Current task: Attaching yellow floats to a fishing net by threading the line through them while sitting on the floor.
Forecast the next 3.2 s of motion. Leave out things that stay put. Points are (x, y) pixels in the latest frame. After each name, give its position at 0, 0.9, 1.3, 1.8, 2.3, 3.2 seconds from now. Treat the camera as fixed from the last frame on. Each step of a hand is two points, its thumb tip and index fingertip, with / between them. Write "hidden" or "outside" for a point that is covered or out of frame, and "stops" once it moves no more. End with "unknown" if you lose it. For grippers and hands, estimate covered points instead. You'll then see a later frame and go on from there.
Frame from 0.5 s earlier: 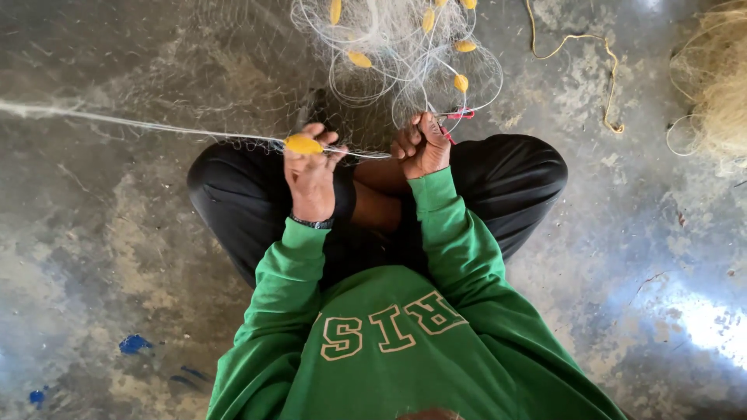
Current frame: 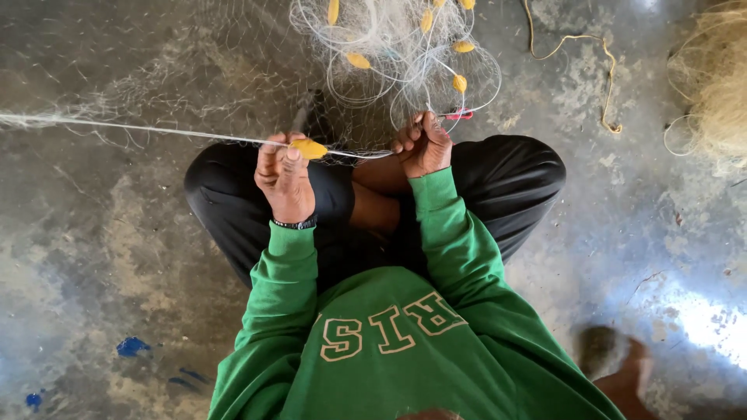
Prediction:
yellow oval float: (308, 148) (328, 164) (347, 193) (343, 234) (344, 223) (338, 214)
white line: (239, 139) (240, 163) (257, 196) (257, 242) (257, 233) (254, 221)
translucent white fishing net: (379, 52) (362, 50) (331, 62) (352, 60) (349, 71) (346, 77)
left hand: (290, 153)/(284, 139) (319, 146)/(310, 166) (136, 236)/(171, 207) outside (22, 217)/(30, 204) (324, 212)/(319, 206)
right hand: (430, 113)/(418, 118) (324, 169)/(320, 150) (342, 195)/(336, 183) (337, 236)/(332, 220) (338, 226)/(335, 209) (336, 216)/(336, 196)

